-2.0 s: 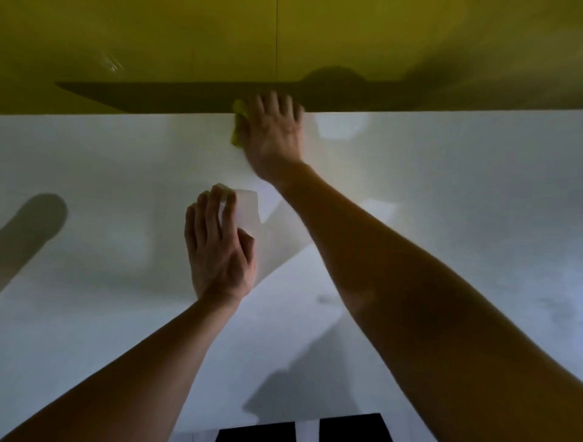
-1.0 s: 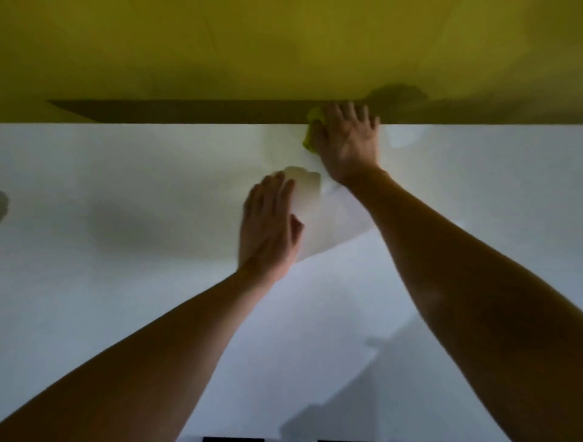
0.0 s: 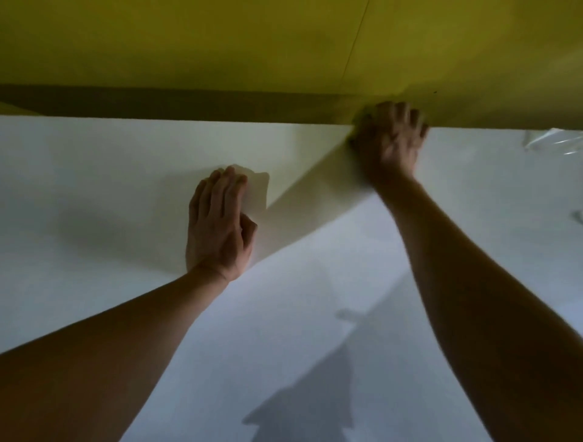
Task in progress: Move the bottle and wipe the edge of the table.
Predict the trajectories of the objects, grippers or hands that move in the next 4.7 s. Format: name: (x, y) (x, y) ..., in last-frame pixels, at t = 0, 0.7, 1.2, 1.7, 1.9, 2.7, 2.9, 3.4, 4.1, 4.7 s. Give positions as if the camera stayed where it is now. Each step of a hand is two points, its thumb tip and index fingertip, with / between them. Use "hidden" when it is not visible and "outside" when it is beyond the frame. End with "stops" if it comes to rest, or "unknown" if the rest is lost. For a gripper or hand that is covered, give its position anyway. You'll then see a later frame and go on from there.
yellow and black cleaning cloth: (375, 130) (397, 133) (383, 138) (353, 134) (418, 133) (510, 131) (552, 128) outside outside outside
left hand: (241, 213)/(237, 174) (246, 217)/(239, 176) (247, 218)/(241, 178) (257, 213)/(245, 181) (359, 218)/(355, 183) (438, 219)/(440, 182) (438, 218)/(438, 180) (433, 220)/(439, 181) (498, 286)/(518, 248) (503, 299)/(519, 259)
right hand: (367, 121)/(380, 110) (388, 123)/(404, 118) (373, 136)/(380, 122) (346, 130)/(355, 116) (413, 128)/(416, 119) (505, 124)/(503, 117) (554, 122)/(556, 120) outside outside outside

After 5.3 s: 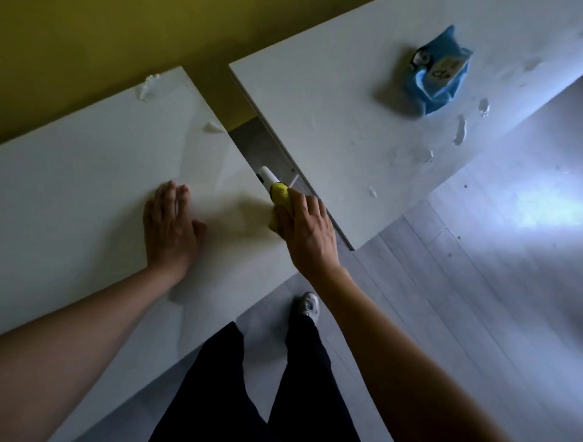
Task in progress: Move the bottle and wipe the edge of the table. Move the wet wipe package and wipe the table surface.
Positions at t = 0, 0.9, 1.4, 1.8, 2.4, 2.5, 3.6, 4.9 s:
yellow and black cleaning cloth: (283, 206) (365, 182) (431, 155) (336, 185) (321, 159) (318, 157) (332, 65) (315, 29)
left hand: (196, 224)/(181, 192) (307, 264)/(296, 243) (353, 244)/(346, 225) (350, 253)/(346, 227) (355, 254)/(346, 228) (352, 252)/(346, 230) (321, 154)/(311, 142) (326, 154)/(311, 136)
right hand: (278, 214)/(291, 195) (352, 202)/(349, 175) (418, 167)/(421, 143) (336, 207)/(318, 187) (316, 178)/(301, 156) (315, 178)/(299, 158) (320, 88)/(316, 61) (306, 46)/(301, 23)

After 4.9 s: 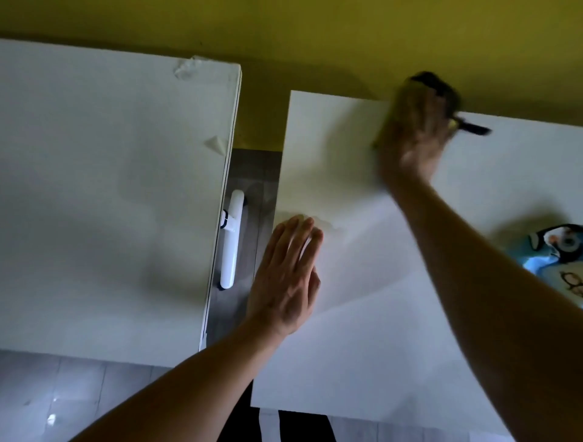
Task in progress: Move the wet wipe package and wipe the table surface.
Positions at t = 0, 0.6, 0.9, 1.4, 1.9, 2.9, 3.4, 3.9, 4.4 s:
yellow and black cleaning cloth: (421, 111) (474, 143) (314, 156) (340, 187) (403, 251) (328, 349) (527, 400) (518, 391) (424, 361)
blue wet wipe package with penguin print: (556, 264) (556, 264) (556, 264) (556, 264) (556, 264) (556, 264) (575, 272) (436, 233) (327, 227)
left hand: (312, 262)/(315, 228) (307, 259)/(314, 227) (301, 264)/(310, 229) (263, 360)/(273, 335) (249, 366)/(271, 340) (287, 340)/(294, 319) (531, 347)/(574, 298) (396, 298)/(424, 262) (348, 307)/(335, 266)
right hand: (393, 124)/(410, 95) (445, 152)/(471, 122) (295, 179)/(289, 143) (320, 208)/(326, 174) (375, 260)/(397, 228) (300, 373)/(314, 336) (485, 407)/(509, 373) (483, 404)/(510, 372) (391, 381)/(406, 343)

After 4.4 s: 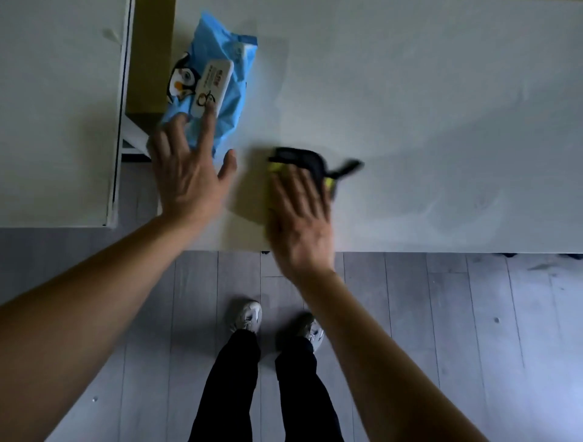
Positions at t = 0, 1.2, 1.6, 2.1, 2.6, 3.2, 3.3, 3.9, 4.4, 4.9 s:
yellow and black cleaning cloth: (300, 187) (444, 133) (326, 106) (343, 67) (481, 55) (381, 18) (424, 7) outside outside outside
left hand: (229, 149)/(208, 107) (250, 188)/(242, 161) (260, 187)/(251, 166) (294, 149)/(287, 117) (295, 147)/(286, 117) (290, 142)/(284, 119) (291, 129)/(284, 100) (293, 123)/(289, 93) stops
right hand: (274, 209)/(281, 172) (415, 139)/(441, 111) (309, 125)/(312, 94) (323, 90)/(332, 55) (459, 58)/(484, 31) (363, 42)/(371, 9) (402, 21)/outside (339, 12)/outside (273, 13)/outside (335, 17)/outside

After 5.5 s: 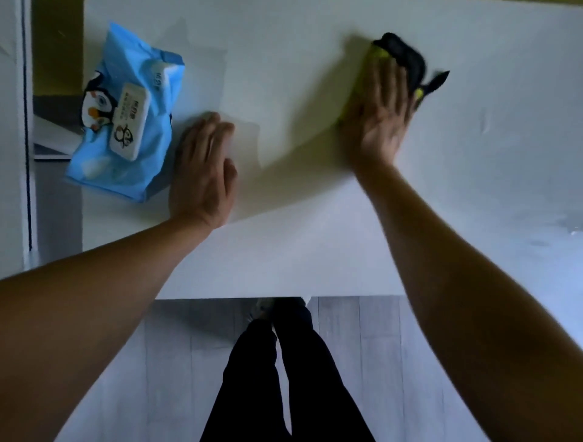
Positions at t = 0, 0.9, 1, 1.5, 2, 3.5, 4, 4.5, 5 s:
yellow and black cleaning cloth: (387, 77) (342, 229) (360, 231) (476, 246) (546, 213) (519, 119) (558, 102) (393, 82) (368, 48)
left hand: (224, 157)/(225, 121) (295, 191)/(299, 163) (322, 198)/(324, 166) (335, 200)/(335, 168) (334, 199)/(338, 166) (329, 196)/(327, 163) stops
right hand: (361, 98)/(377, 63) (313, 254)/(321, 220) (335, 255)/(343, 223) (445, 260)/(473, 231) (515, 221)/(545, 193) (489, 127)/(508, 102) (523, 119)/(552, 84) (383, 117)/(383, 76) (344, 85)/(349, 36)

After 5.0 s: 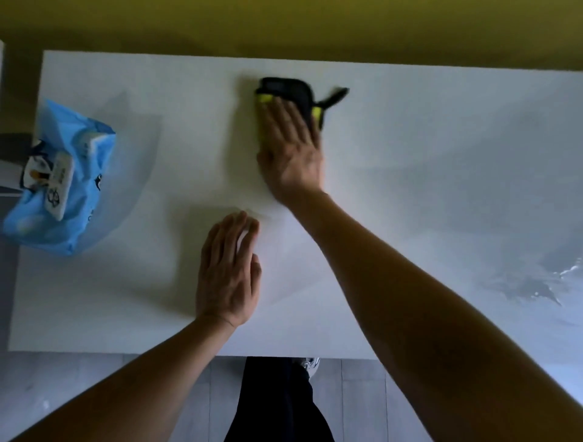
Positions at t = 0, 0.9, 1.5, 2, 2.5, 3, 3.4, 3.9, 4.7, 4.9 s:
yellow and black cleaning cloth: (288, 116) (345, 67) (360, 86) (486, 75) (440, 79) (559, 104) (524, 128) (448, 190) (531, 242) outside
left hand: (250, 253)/(249, 219) (297, 181)/(299, 151) (297, 183)/(297, 152) (388, 179)/(388, 144) (385, 179)/(387, 143) (390, 178)/(392, 142) (385, 179)/(393, 143) (384, 179)/(390, 146) (389, 179)/(392, 146) (389, 179)/(392, 146)
right hand: (266, 149)/(271, 105) (328, 80)/(330, 49) (337, 116)/(343, 79) (460, 99)/(474, 61) (412, 111)/(419, 71) (519, 124)/(546, 92) (497, 154)/(512, 117) (426, 225)/(434, 187) (500, 258)/(522, 226) (565, 261)/outside

